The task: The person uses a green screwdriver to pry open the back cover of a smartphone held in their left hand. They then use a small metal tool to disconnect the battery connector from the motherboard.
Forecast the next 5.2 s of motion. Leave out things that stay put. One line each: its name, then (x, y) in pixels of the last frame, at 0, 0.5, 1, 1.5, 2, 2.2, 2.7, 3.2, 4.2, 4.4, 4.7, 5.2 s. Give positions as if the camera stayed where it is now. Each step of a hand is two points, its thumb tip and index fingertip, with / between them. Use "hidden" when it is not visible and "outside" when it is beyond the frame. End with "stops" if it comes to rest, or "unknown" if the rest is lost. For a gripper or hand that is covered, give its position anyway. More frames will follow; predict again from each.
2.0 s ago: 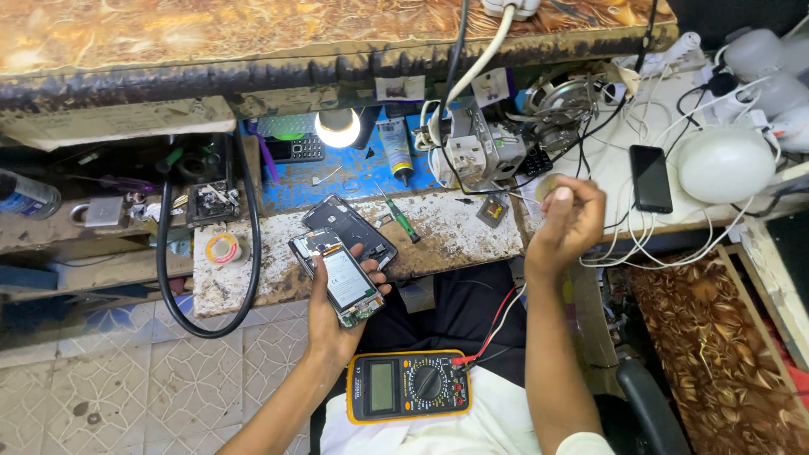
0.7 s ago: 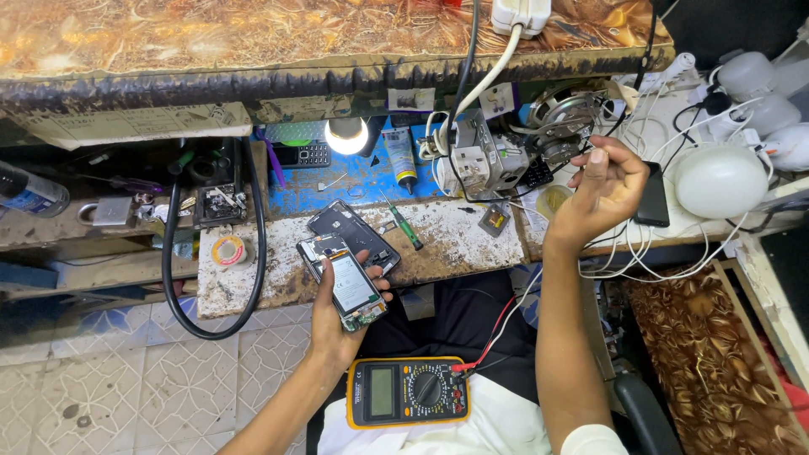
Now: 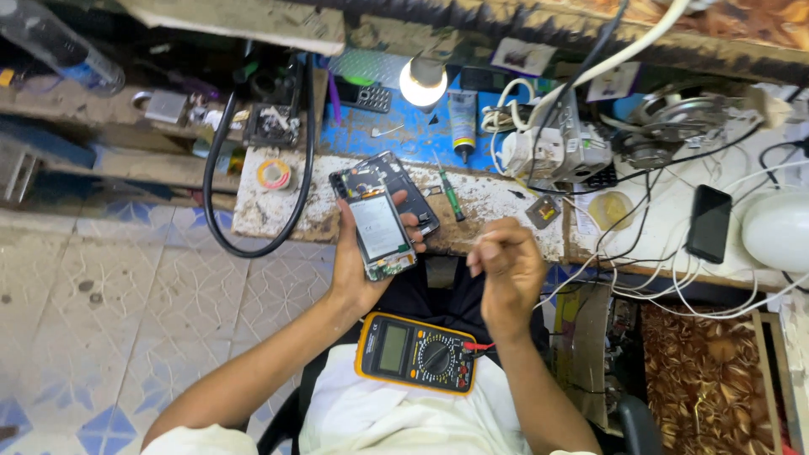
opened smartphone with exposed battery: (374, 224) (368, 219) (371, 222) (372, 223) (373, 222) (375, 223) (372, 223) (368, 220) (347, 224) stops
small thin metal tool: (479, 238) (418, 269) (421, 267) (420, 267) (418, 269) (417, 269) (403, 275) (401, 275) (385, 285) stops
left hand: (338, 202)/(405, 194) (322, 211)/(401, 189) (329, 211)/(408, 193) (330, 211)/(409, 194) (333, 210)/(408, 194) (336, 209)/(411, 194) (339, 209)/(404, 196) (333, 206)/(399, 191) (324, 218)/(370, 189) stops
right hand: (488, 242)/(492, 243) (427, 269)/(423, 264) (430, 270)/(427, 265) (430, 273)/(426, 268) (427, 269)/(421, 268) (424, 269)/(419, 267) (410, 277)/(407, 272) (414, 276)/(412, 271) (389, 300)/(391, 292) (394, 298)/(395, 292) (389, 297)/(391, 293) (384, 298)/(384, 294)

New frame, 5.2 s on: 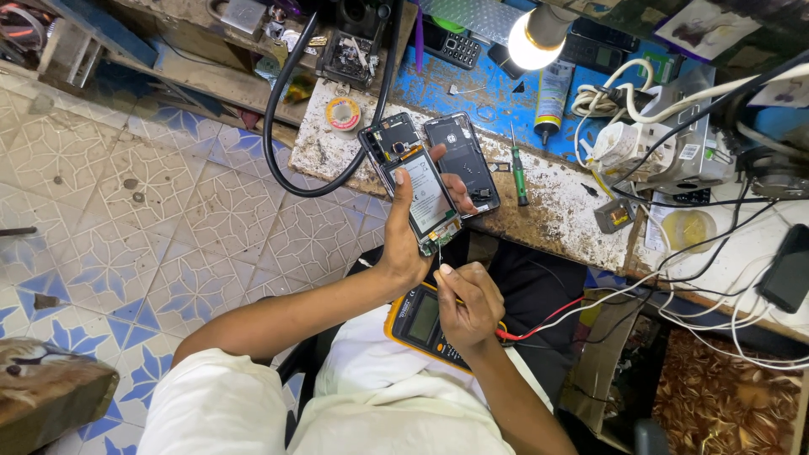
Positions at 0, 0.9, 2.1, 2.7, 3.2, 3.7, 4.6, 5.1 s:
opened smartphone with exposed battery: (411, 182) (409, 186) (432, 193) (450, 192) (443, 187) (414, 170) (432, 150) (407, 128)
small green circuit board: (441, 235) (444, 235) (464, 233) (485, 227) (479, 227) (512, 203) (504, 179) (437, 234)
left hand: (396, 174)/(444, 149) (400, 180)/(433, 151) (442, 192)/(464, 161) (479, 240)/(487, 170) (476, 235)/(484, 163) (444, 196)/(443, 143) (454, 152)/(437, 142) (403, 118)/(405, 109)
right hand: (437, 270)/(439, 266) (438, 257)/(441, 250) (463, 242)/(466, 234) (491, 229)/(495, 222) (478, 230)/(478, 228) (514, 210)/(520, 207) (512, 180)/(511, 174) (444, 237)/(443, 230)

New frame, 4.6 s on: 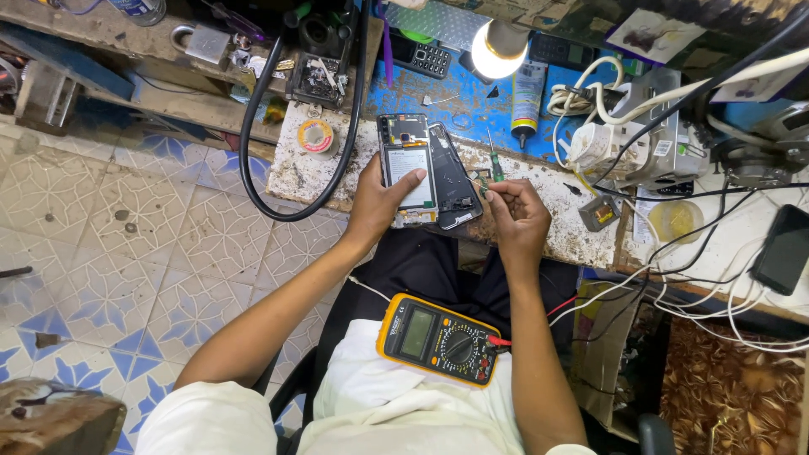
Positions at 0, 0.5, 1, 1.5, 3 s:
opened smartphone with exposed battery: (407, 168) (379, 149) (372, 146) (407, 168) (419, 138)
dark phone back cover: (451, 178) (451, 178) (453, 147) (472, 122) (486, 126)
small green circuit board: (483, 190) (420, 251) (433, 208) (457, 172) (773, 226)
left hand: (428, 170)/(412, 159) (373, 140)/(376, 130) (361, 152)/(351, 129) (407, 157)/(409, 153) (425, 188)/(408, 142)
right hand: (491, 190)/(489, 185) (427, 254)/(426, 247) (436, 207)/(435, 202) (464, 173)/(462, 170) (786, 234)/(789, 232)

